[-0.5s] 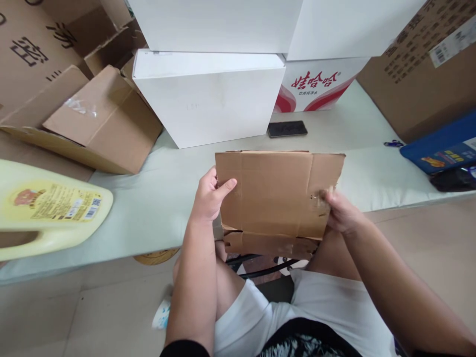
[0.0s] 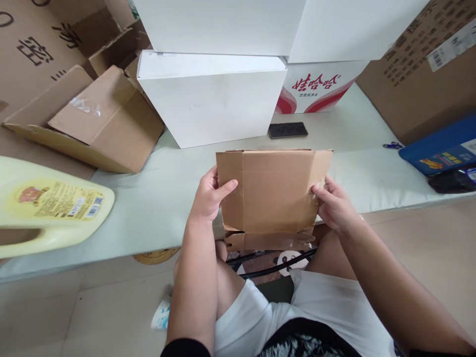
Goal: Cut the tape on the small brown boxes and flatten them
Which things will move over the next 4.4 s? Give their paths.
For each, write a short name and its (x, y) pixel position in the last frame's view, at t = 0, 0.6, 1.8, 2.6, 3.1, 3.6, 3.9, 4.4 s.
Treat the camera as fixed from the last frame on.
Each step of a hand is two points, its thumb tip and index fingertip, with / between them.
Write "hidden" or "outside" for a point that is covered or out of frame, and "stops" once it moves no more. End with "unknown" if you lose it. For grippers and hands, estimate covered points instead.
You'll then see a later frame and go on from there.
flattened brown cardboard box: (272, 198) (259, 180) (260, 165) (257, 162) (255, 162) (250, 159) (241, 154) (245, 164)
left hand: (240, 180)/(233, 167) (221, 169)/(212, 160) (221, 167)/(205, 158) (218, 167)/(205, 164) (217, 167)/(203, 164) (213, 166)/(199, 163) (205, 166)/(193, 164) (207, 167)/(201, 164)
right hand: (311, 186)/(308, 175) (301, 199)/(294, 187) (305, 192)/(303, 175) (304, 189)/(300, 180) (304, 190)/(299, 179) (306, 189)/(300, 184) (308, 196)/(287, 196) (292, 204)/(286, 200)

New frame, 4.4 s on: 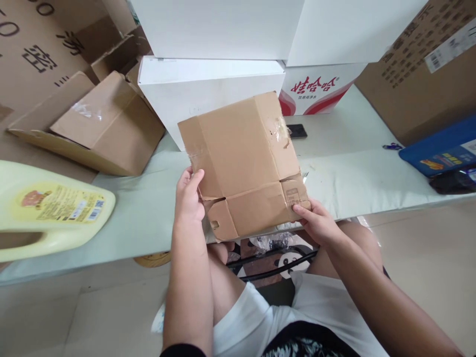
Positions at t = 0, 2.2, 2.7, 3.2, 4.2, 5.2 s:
flattened brown cardboard box: (244, 167) hidden hidden (357, 103) stops
small taped brown box: (100, 127) (100, 127) (100, 127) (100, 127) (100, 127) (113, 130)
left hand: (207, 169)/(200, 167) (262, 183)/(259, 188) (263, 184)/(259, 190) (258, 181)/(255, 184) (184, 180)/(183, 176) (102, 138)/(95, 138)

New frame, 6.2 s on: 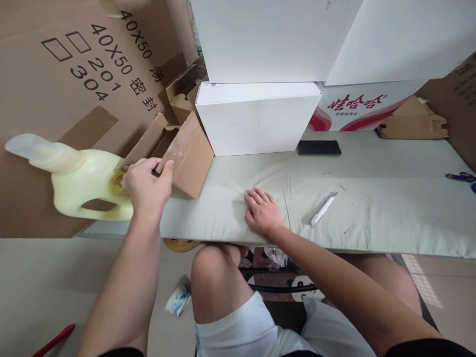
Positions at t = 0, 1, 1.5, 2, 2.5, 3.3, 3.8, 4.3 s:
small taped brown box: (173, 157) (232, 182) (269, 190) (281, 191) (276, 193) (279, 191) stops
left hand: (170, 165)/(164, 175) (204, 197)/(204, 200) (256, 183)/(255, 189) (264, 180)/(269, 189) (238, 169)/(237, 171) (261, 176)/(255, 155) (274, 204)/(265, 183) (275, 217)/(275, 179)

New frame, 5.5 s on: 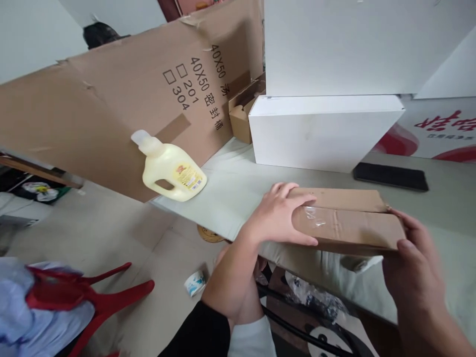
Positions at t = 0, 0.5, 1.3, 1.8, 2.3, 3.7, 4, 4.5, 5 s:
small taped brown box: (346, 220) (350, 188) (346, 199) (333, 197) (339, 200) (356, 217) stops
white utility knife: (362, 264) (362, 264) (362, 264) (375, 256) (420, 240) (427, 267) (424, 270) (404, 263) (401, 262)
left hand: (319, 248)/(317, 201) (298, 188)/(300, 173) (310, 198)/(301, 179) (329, 221)/(326, 195) (331, 225)/(331, 197) (362, 245)/(348, 205) (360, 243)/(344, 202) (361, 238)/(347, 202) (351, 226)/(351, 203)
right hand: (393, 234)/(383, 210) (401, 229)/(389, 205) (386, 235)/(381, 207) (371, 236)/(378, 241) (420, 232)/(404, 215) (378, 230)/(384, 226) (390, 236)/(390, 227) (378, 231)/(380, 231) (378, 232)/(380, 233)

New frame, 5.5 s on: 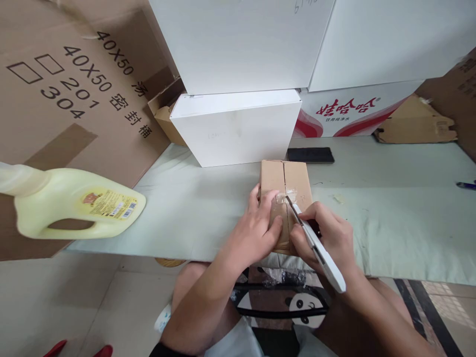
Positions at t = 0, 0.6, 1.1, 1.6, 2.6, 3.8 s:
white utility knife: (318, 248) (331, 248) (350, 253) (333, 228) (319, 207) (341, 220)
left hand: (282, 214)/(279, 193) (283, 215)/(282, 196) (289, 219)/(284, 196) (289, 224)/(280, 196) (286, 225)/(272, 192) (289, 247)/(293, 223)
right hand: (299, 224)/(303, 227) (306, 225)/(310, 230) (314, 227)/(318, 234) unknown

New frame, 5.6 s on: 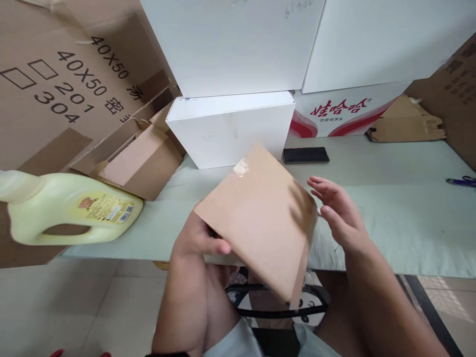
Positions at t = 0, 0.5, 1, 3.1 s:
small taped brown box: (259, 220) (287, 270) (290, 270) (292, 229)
right hand: (318, 206)/(311, 189) (324, 207)/(301, 203) (322, 220)/(301, 220) (361, 186)/(356, 185)

